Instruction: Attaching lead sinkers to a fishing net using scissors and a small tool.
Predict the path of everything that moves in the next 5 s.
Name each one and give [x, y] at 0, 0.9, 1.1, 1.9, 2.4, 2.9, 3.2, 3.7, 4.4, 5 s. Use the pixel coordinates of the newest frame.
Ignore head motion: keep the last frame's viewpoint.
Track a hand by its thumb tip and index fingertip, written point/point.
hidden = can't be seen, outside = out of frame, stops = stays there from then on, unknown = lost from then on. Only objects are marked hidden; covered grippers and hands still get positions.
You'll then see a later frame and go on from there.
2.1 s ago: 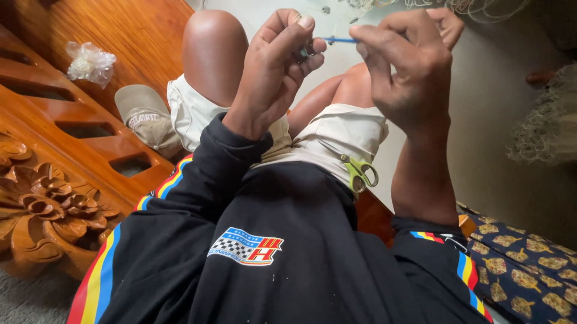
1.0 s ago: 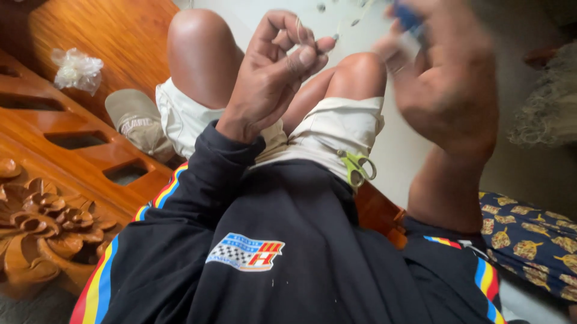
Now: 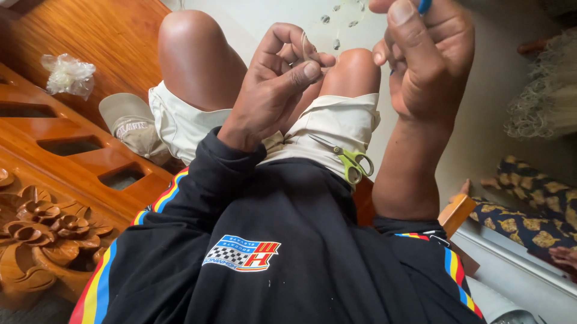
blue netting needle: [420, 9] [411, 55] [411, 55] [409, 82] [337, 125] [349, 66] [353, 63] [346, 67] [357, 70] [355, 68]
fishing net line with lead sinkers: [308, 56] [308, 67] [307, 56] [297, 63] [302, 53] [307, 47] [312, 49] [323, 53] [325, 51] [330, 53]
left hand: [318, 69]/[303, 53] [314, 79]/[302, 67] [313, 69]/[302, 59] [305, 67]/[303, 53] [321, 71]/[302, 39] [310, 59]/[300, 48] [314, 61]/[308, 46] [314, 52]/[317, 46] [319, 59]/[315, 54] [322, 58]/[316, 56]
right hand: [400, 6]/[378, 11] [391, 39]/[375, 37] [393, 42]/[374, 40] [389, 71]/[370, 69] [352, 139]/[302, 115] [353, 65]/[350, 65] [355, 59]/[349, 57] [354, 65]/[348, 63] [365, 68]/[368, 67] [365, 67]/[365, 65]

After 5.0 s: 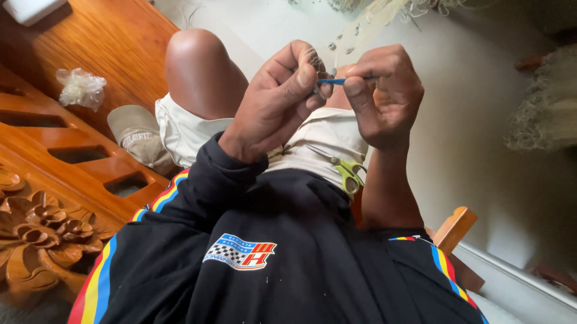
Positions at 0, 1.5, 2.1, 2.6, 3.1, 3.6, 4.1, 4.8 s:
blue netting needle: [343, 82] [314, 153] [346, 121] [354, 189] [388, 112] [329, 88] [352, 86] [423, 206]
fishing net line with lead sinkers: [318, 68] [326, 87] [315, 88] [311, 84] [293, 53] [305, 64] [320, 75] [287, 63]
left hand: [311, 72]/[306, 71] [311, 88]/[320, 87] [314, 103]/[303, 89] [311, 96]/[300, 84] [291, 68]/[283, 59] [303, 73]/[298, 67] [322, 86]/[314, 81] [299, 76]/[285, 61]
right hand: [350, 80]/[352, 79] [320, 156]/[313, 169] [333, 129]/[330, 120] [325, 178]/[311, 175] [387, 110]/[362, 103] [337, 90]/[329, 88] [356, 90]/[360, 78] [431, 216]/[440, 207]

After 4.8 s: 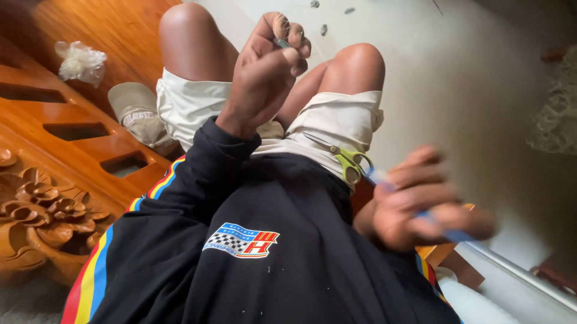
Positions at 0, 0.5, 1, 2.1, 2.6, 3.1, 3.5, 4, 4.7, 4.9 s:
blue netting needle: [422, 214] [333, 82] [332, 85] [335, 125] [303, 141] [292, 148] [287, 151] [301, 157] [328, 97] [332, 67]
fishing net line with lead sinkers: [283, 42] [282, 62] [305, 62] [293, 61] [281, 72] [279, 77] [284, 80] [279, 71] [276, 45] [280, 41]
left hand: [296, 58]/[281, 40] [323, 103]/[277, 62] [302, 65]/[298, 74] [287, 67]/[283, 68] [276, 79]/[270, 80] [279, 87]/[271, 88] [289, 96]/[275, 91] [288, 83]/[270, 81] [283, 47]/[270, 61] [283, 38]/[272, 53]
right hand: [430, 226]/[442, 216] [337, 87]/[330, 77] [335, 94]/[339, 69] [319, 121]/[312, 116] [289, 135]/[282, 128] [280, 143]/[272, 136] [279, 147]/[270, 136] [285, 148]/[274, 141] [339, 92]/[314, 81] [339, 64]/[332, 54]

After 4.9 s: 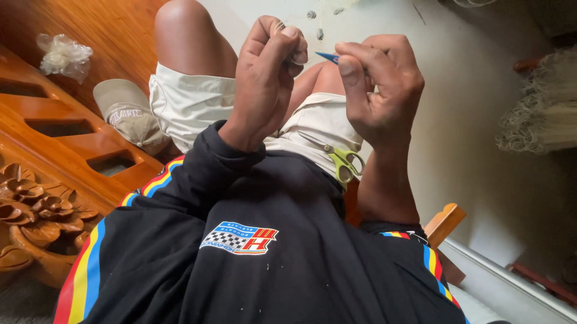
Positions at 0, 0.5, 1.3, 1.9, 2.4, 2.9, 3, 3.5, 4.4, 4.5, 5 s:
blue netting needle: [339, 61] [334, 54] [487, 171] [317, 189] [388, 108] [353, 40] [347, 41] [348, 51] [344, 54] [343, 51] [345, 46]
fishing net line with lead sinkers: [288, 34] [296, 36] [303, 42] [294, 51] [293, 40] [290, 40] stops
left hand: [292, 32]/[280, 46] [301, 34]/[287, 48] [310, 49]/[294, 55] [303, 62]/[286, 61] [300, 50]/[290, 46] [297, 53]/[290, 36] [297, 52]/[291, 35] [301, 55]/[294, 37] [300, 57]/[294, 41] stops
right hand: [347, 57]/[338, 49] [342, 49]/[336, 48] [499, 191]/[477, 169] [313, 190]/[307, 186] [387, 105]/[378, 102] [351, 32]/[355, 34] [348, 33]/[351, 36] [342, 42]/[349, 44] [336, 52]/[357, 50] [339, 47]/[359, 46] [339, 43]/[363, 43]

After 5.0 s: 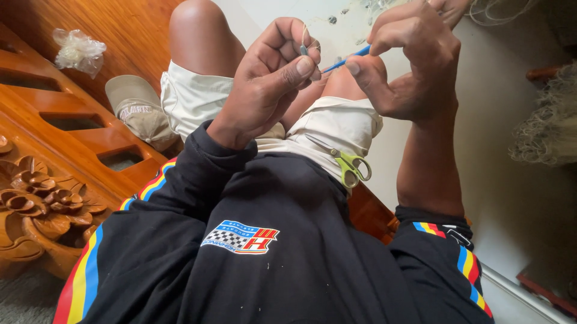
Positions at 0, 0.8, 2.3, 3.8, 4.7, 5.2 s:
blue netting needle: [359, 54] [317, 90] [348, 58] [386, 74] [402, 58] [392, 87]
fishing net line with lead sinkers: [304, 50] [328, 56] [300, 55] [313, 64] [322, 83] [320, 87]
left hand: [311, 63]/[305, 47] [324, 68]/[340, 59] [307, 50]/[301, 55] [326, 76]/[317, 65] [332, 93]/[325, 86] [330, 95]/[324, 89]
right hand: [353, 50]/[378, 52] [305, 81]/[299, 104] [356, 50]/[347, 53] [360, 79]/[353, 91] [382, 57]/[364, 64] [368, 78]/[351, 77]

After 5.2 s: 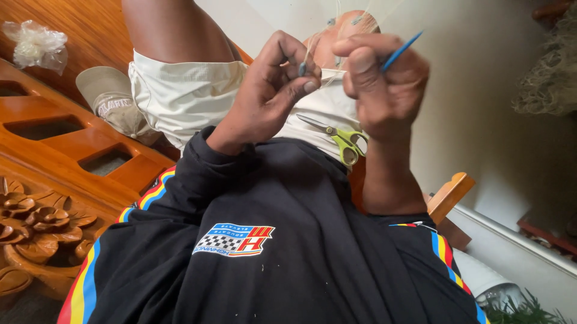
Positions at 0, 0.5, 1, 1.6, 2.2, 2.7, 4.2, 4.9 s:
blue netting needle: [388, 63] [322, 142] [342, 78] [350, 69] [374, 160] [359, 99] [362, 160] [388, 114]
fishing net line with lead sinkers: [303, 68] [298, 60] [285, 59] [316, 50] [316, 55] [307, 69] [303, 73] [290, 54]
left hand: [316, 78]/[308, 71] [320, 98]/[299, 63] [306, 80]/[287, 58] [321, 70]/[324, 50] [316, 78]/[317, 52] [321, 85]/[315, 71] [321, 84]/[304, 72] [308, 68]/[293, 54]
right hand: [357, 55]/[338, 54] [319, 151]/[295, 122] [346, 77]/[346, 75] [362, 75]/[363, 55] [383, 170]/[378, 175] [375, 95]/[369, 89] [330, 151]/[319, 148] [382, 98]/[367, 96]

